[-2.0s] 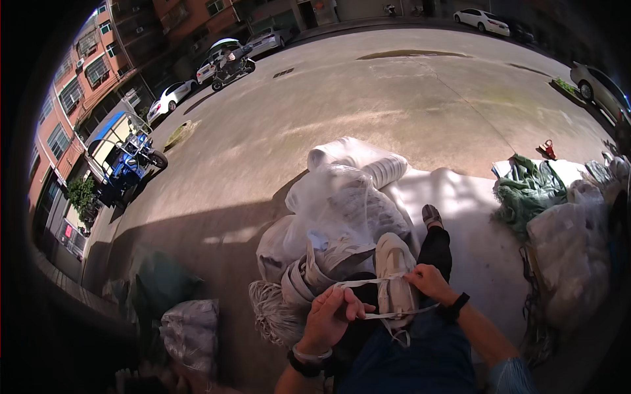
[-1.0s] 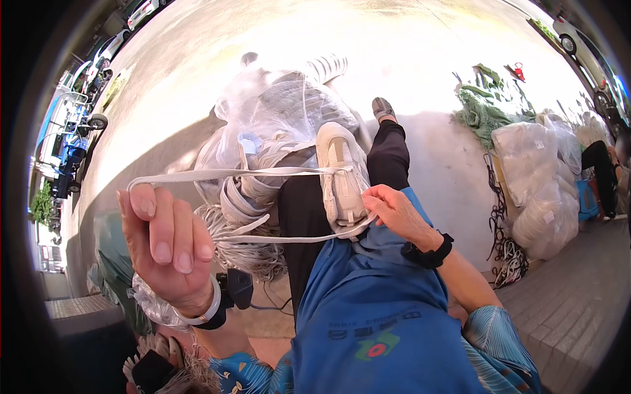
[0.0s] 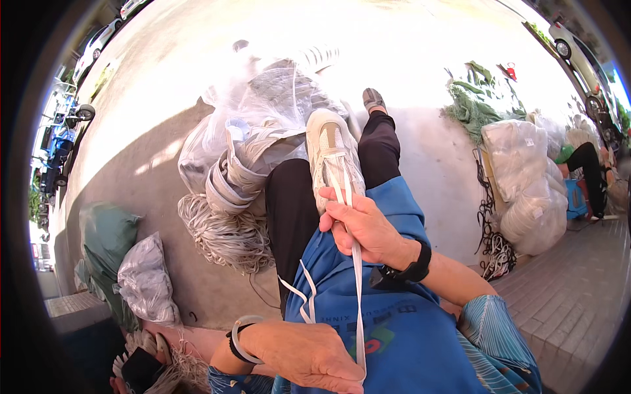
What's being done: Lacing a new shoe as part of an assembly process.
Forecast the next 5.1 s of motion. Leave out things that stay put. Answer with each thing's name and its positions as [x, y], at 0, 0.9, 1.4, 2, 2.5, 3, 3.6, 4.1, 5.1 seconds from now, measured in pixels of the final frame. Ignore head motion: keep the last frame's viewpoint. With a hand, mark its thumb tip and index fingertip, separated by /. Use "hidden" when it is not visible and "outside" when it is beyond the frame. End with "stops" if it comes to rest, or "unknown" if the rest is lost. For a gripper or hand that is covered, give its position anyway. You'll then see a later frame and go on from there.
white flat shoelace: [343, 192] [336, 164] stops
left hand: outside/[344, 383] [273, 185]/[282, 195] [104, 278]/[104, 267] [163, 221]/[170, 211] [309, 188]/[313, 188] [306, 187]/[305, 189] [304, 168]/[303, 170] [303, 166]/[303, 169] [320, 182]/[310, 163]
right hand: [334, 202]/[322, 194] [393, 175]/[377, 175] [418, 164]/[417, 174] [367, 170]/[366, 164] [371, 235]/[372, 226] [375, 226]/[379, 224] [374, 218]/[374, 214] [374, 216]/[376, 214] [363, 171]/[364, 174]

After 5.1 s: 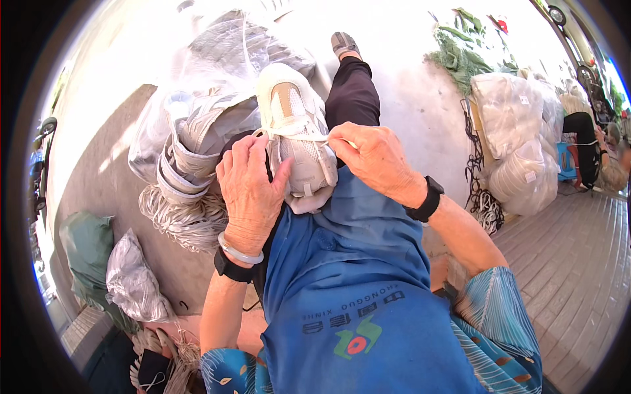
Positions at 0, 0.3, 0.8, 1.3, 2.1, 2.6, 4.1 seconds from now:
left hand: [282, 160]/[266, 137] [268, 154]/[266, 136] [265, 148]/[268, 134] [272, 148]/[276, 135] [276, 144]/[277, 137] [276, 145]/[278, 139] [297, 156]/[296, 148]
right hand: [336, 141]/[337, 143] [336, 117]/[337, 121] [324, 122]/[327, 123] [326, 127]/[328, 127] [324, 126]/[326, 128] [322, 130]/[328, 132] [323, 150]/[325, 137]

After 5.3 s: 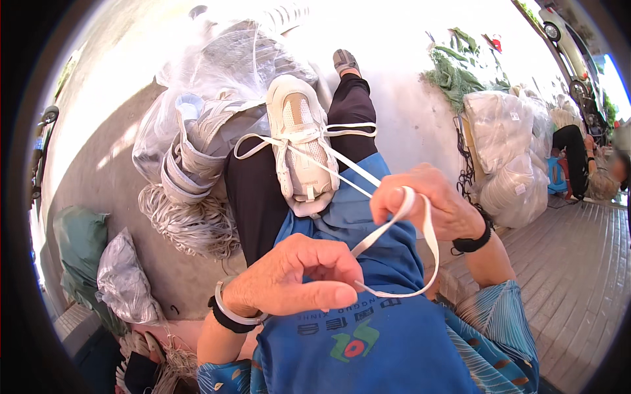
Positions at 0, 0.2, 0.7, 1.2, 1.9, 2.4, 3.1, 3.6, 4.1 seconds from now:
white flat shoelace: [335, 165] [370, 181] [326, 196] [322, 181] [325, 176] [332, 180] [296, 193] [310, 186] [308, 190]
left hand: [353, 279]/[352, 283] [327, 142]/[356, 160] [352, 244]/[350, 267] [280, 147]/[278, 143] [292, 144]/[287, 152] [279, 138]/[279, 144] [296, 183]/[289, 192] [300, 192]/[294, 206] [321, 226]/[303, 241]

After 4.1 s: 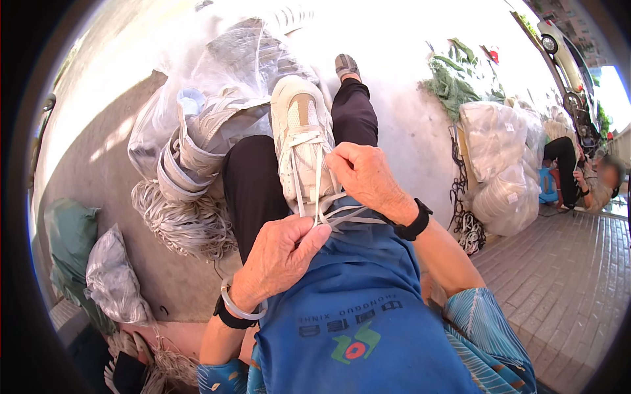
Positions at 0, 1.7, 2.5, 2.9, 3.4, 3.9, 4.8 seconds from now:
white flat shoelace: [314, 192] [314, 156] stops
left hand: [328, 227]/[308, 243] [280, 167]/[274, 160] [263, 167]/[270, 159] [247, 172]/[250, 155] [269, 183]/[273, 177] [269, 177]/[270, 177] [271, 156]/[274, 159]
right hand: [332, 155]/[341, 164] [340, 160]/[341, 162] [363, 154]/[360, 152] [382, 140]/[378, 138] [361, 210]/[360, 205] [407, 175]/[406, 173] [353, 208]/[356, 205]

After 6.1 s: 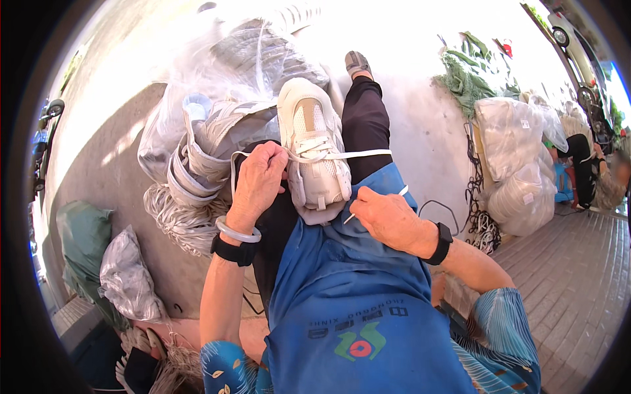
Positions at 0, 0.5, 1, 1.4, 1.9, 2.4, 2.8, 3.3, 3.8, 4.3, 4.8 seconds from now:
white flat shoelace: [320, 156] [314, 150] [310, 152] [313, 144] [310, 148] [313, 144] [313, 147] [299, 160] [331, 176] [350, 200] [330, 154]
left hand: [284, 154]/[285, 160] [292, 172]/[282, 156] [289, 178]/[286, 155] [286, 159]/[288, 147] [281, 161]/[280, 155] [295, 159]/[294, 155] [327, 204]/[318, 203] [379, 275]/[364, 271] [401, 299]/[396, 287] [348, 210]/[360, 229] [337, 258]/[338, 261]
right hand: [361, 216]/[362, 214] [350, 140]/[350, 144] [349, 150]/[349, 153] [338, 144]/[342, 145] [336, 165]/[343, 156] [343, 168]/[346, 157] [342, 167]/[341, 153] [333, 163]/[336, 162] [389, 231]/[380, 240] [408, 246]/[391, 256] [308, 194]/[303, 212]

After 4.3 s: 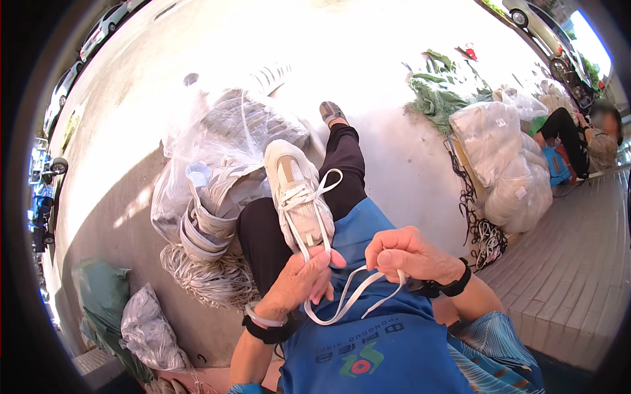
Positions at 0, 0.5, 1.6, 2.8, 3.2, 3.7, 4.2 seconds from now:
white flat shoelace: [320, 241] [304, 208] [304, 225] [295, 241] [295, 242] [283, 208] [296, 214]
white and beige sneaker: [299, 197] [299, 197] [291, 208] [292, 203] [288, 213] [285, 192] [294, 199]
left hand: [323, 249]/[339, 263] [329, 292]/[332, 296] [277, 214]/[272, 212] [298, 235]/[303, 242] [282, 244]/[290, 255] [283, 238]/[295, 251] [310, 261]/[303, 279]
right hand: [370, 267]/[362, 278] [294, 243]/[293, 259] [306, 255]/[312, 268] [290, 361]/[302, 351] [303, 215]/[306, 212] [293, 209]/[294, 206] [309, 213]/[320, 204]

